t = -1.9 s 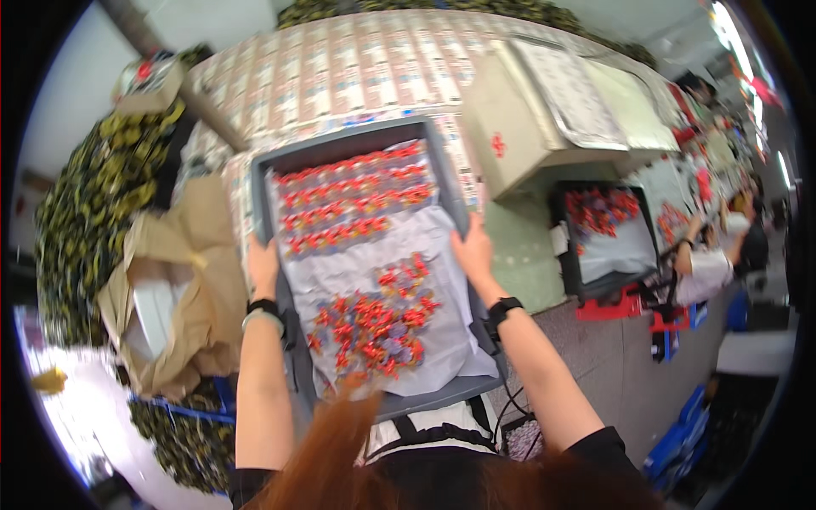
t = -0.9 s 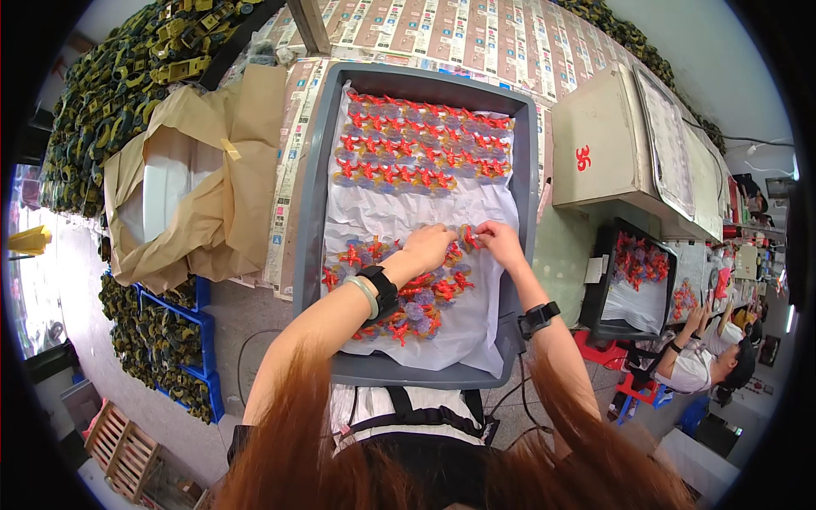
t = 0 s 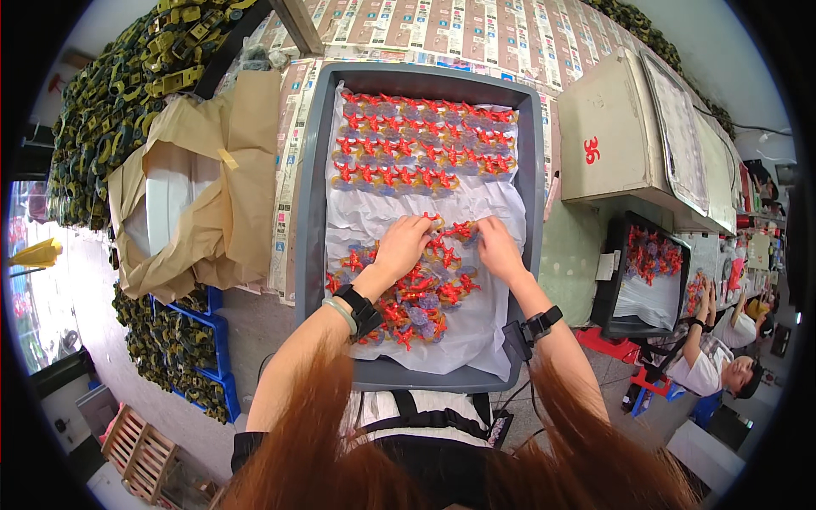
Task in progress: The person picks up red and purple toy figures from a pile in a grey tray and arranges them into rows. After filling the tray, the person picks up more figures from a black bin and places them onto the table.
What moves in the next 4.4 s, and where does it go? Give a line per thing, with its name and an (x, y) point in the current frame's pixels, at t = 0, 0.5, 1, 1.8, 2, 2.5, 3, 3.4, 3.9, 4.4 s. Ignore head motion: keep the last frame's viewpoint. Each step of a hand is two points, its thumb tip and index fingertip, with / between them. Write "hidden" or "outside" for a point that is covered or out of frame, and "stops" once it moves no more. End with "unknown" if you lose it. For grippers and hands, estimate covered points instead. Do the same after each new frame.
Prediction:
red and purple toy figure: (431, 223) (466, 189) stops
red and purple toy figure: (465, 231) (496, 208) (480, 189) stops
red and purple toy figure: hidden hidden hidden (444, 254) (444, 258) (490, 215) (500, 191) (508, 194) stops
left hand: (428, 238)/(430, 229) (461, 203)/(464, 197) (464, 192)/(467, 187) (425, 228)/(428, 221) (429, 236)/(432, 231) (415, 241)/(418, 234) (404, 236)/(407, 229) (391, 247)/(395, 241) (361, 262)/(363, 255) (380, 259)/(374, 245)
right hand: (482, 238)/(478, 226) (496, 225)/(499, 218) (486, 201)/(485, 195) (440, 258)/(455, 249) (440, 270)/(449, 259) (489, 227)/(491, 224) (493, 202)/(488, 191) (456, 205)/(442, 189) (409, 195)/(396, 179) (407, 258)/(400, 251)

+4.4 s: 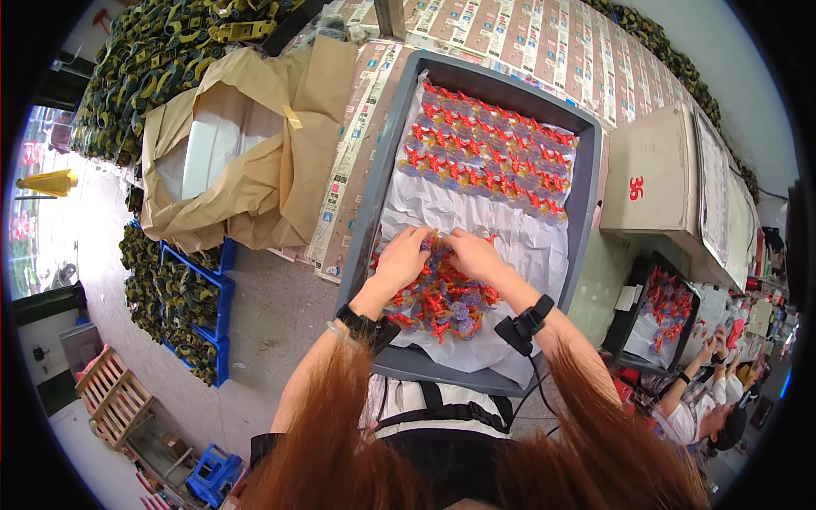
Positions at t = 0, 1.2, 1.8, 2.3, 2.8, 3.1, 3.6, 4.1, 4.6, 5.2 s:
red and purple toy figure: (425, 242) (417, 200) (407, 186) stops
red and purple toy figure: (444, 244) (454, 217) (429, 191) stops
red and purple toy figure: hidden hidden hidden hidden (433, 233) (429, 232) (427, 228) (442, 196) (448, 200) (448, 200)
red and purple toy figure: hidden hidden hidden hidden (470, 233) (465, 234) (455, 226) (457, 198) (471, 207) (471, 207)
left hand: (429, 249)/(426, 234) (410, 218)/(412, 213) (406, 225)/(406, 214) (399, 217)/(397, 212) (422, 215)/(414, 211) (412, 243)/(421, 228) (418, 243)/(422, 232) (442, 204)/(447, 202) (449, 237)/(452, 233) (425, 253)/(436, 248)
right hand: (452, 254)/(447, 246) (456, 237)/(455, 227) (445, 218)/(448, 210) (425, 257)/(428, 250) (484, 222)/(485, 219) (469, 249)/(471, 236) (455, 243)/(460, 233) (464, 215)/(463, 207) (492, 246)/(496, 237) (485, 252)/(494, 240)

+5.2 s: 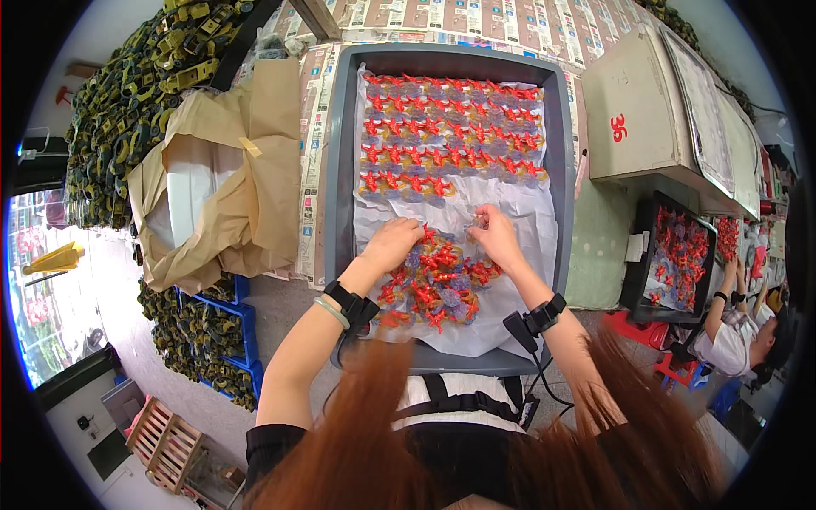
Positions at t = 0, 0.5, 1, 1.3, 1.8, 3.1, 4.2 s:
red and purple toy figure: (425, 233) (459, 193) stops
red and purple toy figure: (478, 223) (487, 191) stops
red and purple toy figure: hidden hidden hidden (465, 257) (474, 239) (522, 220) (512, 195)
left hand: (410, 243)/(419, 236) (451, 203)/(452, 196) (418, 246)/(425, 240) (422, 255)/(430, 245) (408, 249)/(421, 242) (469, 230)/(474, 222) (491, 233)/(493, 229)
right hand: (471, 230)/(478, 215) (488, 207)/(485, 195) (467, 263)/(460, 255) (468, 269)/(463, 256) (483, 247)/(483, 246) (520, 241)/(520, 229) (511, 245)/(513, 236)

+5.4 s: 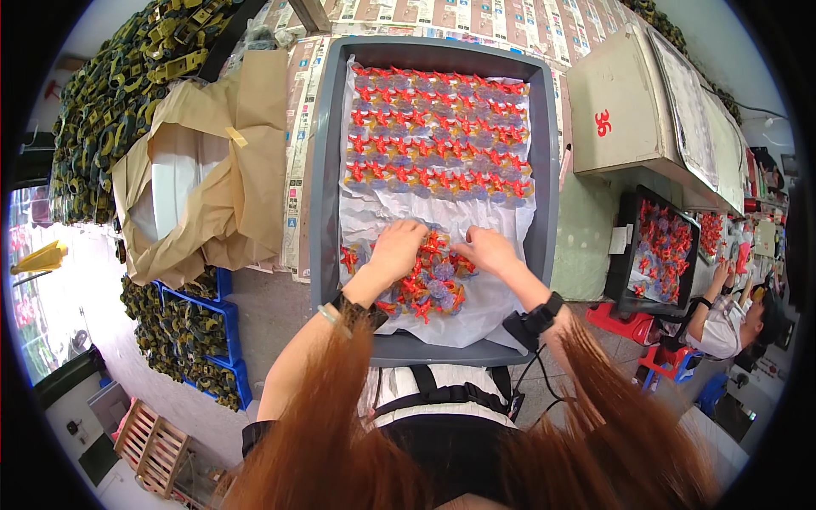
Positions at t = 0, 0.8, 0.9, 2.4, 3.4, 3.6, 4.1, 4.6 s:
red and purple toy figure: hidden (416, 249) (415, 247) (358, 199) stops
red and purple toy figure: hidden (463, 251) (463, 250) (381, 201) stops
red and purple toy figure: hidden hidden hidden (404, 221) (412, 210) (404, 202) stops
red and purple toy figure: hidden hidden hidden (424, 224) (464, 214) (424, 203) stops
left hand: (414, 243)/(418, 229) (419, 253)/(419, 242) (419, 253)/(419, 242) (405, 229)/(397, 225) (410, 234)/(420, 225) (401, 216)/(409, 207) (409, 249)/(412, 241) (436, 260)/(443, 255)
right hand: (463, 249)/(471, 242) (473, 261)/(468, 250) (472, 262)/(468, 250) (442, 239)/(430, 233) (451, 228)/(461, 216) (429, 221)/(431, 210) (477, 221)/(478, 205) (480, 259)/(479, 249)

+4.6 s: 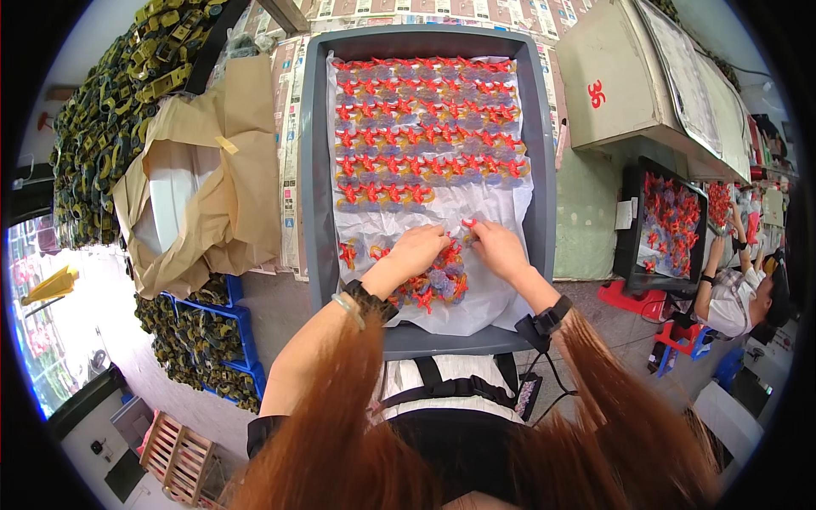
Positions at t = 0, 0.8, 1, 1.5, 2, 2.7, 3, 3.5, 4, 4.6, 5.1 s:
red and purple toy figure: (447, 240) (439, 197) stops
red and purple toy figure: (469, 229) (463, 198) stops
red and purple toy figure: hidden (450, 247) (461, 247) (478, 226) (479, 225) (512, 219) (497, 194) stops
red and purple toy figure: hidden hidden (412, 252) (396, 233) (401, 219) (408, 215) (408, 215) (408, 216) (403, 224) (484, 220) (508, 199)
left hand: (434, 249)/(441, 243) (398, 257)/(406, 242) (407, 277)/(421, 262) (382, 241)/(385, 238) (395, 237)/(387, 226) (469, 228)/(471, 219) (480, 210)/(483, 203) (406, 220)/(401, 208) (402, 228)/(391, 218) (474, 229)/(476, 225) (511, 305)/(516, 293)
right hand: (479, 244)/(477, 234) (457, 252)/(458, 236) (465, 248)/(464, 244) (491, 227)/(495, 207) (486, 245)/(487, 235) (514, 231)/(515, 221) (513, 213)/(502, 198) (519, 208)/(518, 191) (474, 248)/(470, 236) (496, 217)/(495, 213) (512, 209)/(510, 202)

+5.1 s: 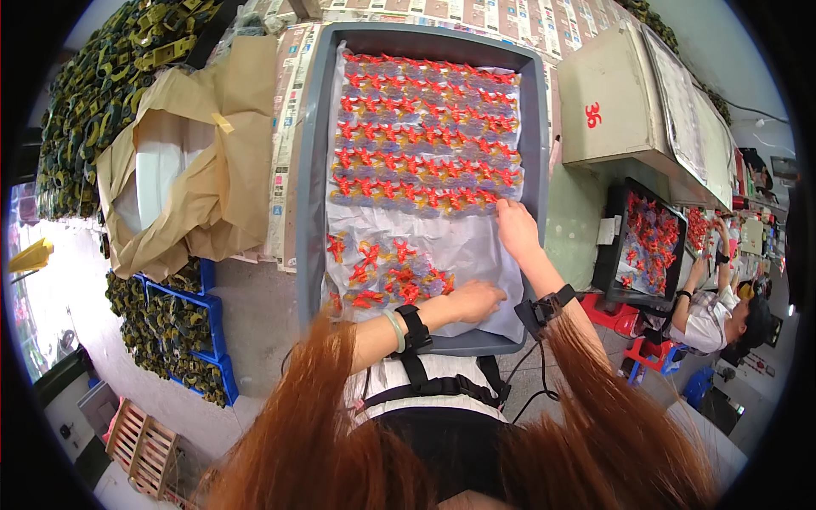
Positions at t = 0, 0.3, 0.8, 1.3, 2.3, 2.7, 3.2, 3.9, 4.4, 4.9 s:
red and purple toy figure: hidden (408, 250) (388, 240) (349, 223) (341, 212) stops
red and purple toy figure: hidden hidden (405, 243) (396, 228) (364, 213) stops
red and purple toy figure: hidden hidden hidden (365, 273) (369, 252) (394, 238) (404, 240) (388, 215) stops
red and purple toy figure: hidden hidden hidden hidden (434, 256) (435, 241) (436, 237) (407, 216) (414, 219) (414, 219)
red and purple toy figure: hidden hidden hidden hidden hidden hidden hidden (409, 273) (424, 268) (463, 252)
left hand: (496, 310)/(502, 298) (438, 279)/(443, 272) (390, 237)/(385, 235) (353, 240)/(354, 230) (362, 271)/(359, 263) (388, 260)/(390, 250) (387, 264)/(382, 251) (387, 235)/(390, 225) (407, 293)/(411, 275) (420, 283)/(417, 271)
right hand: (504, 216)/(503, 209) (479, 236)/(480, 222) (408, 264)/(407, 256) (403, 247)/(406, 239) (437, 273)/(437, 263) (435, 260)/(435, 254) (440, 254)/(437, 247) (419, 233)/(409, 220) (429, 277)/(425, 262) (457, 258)/(468, 250)

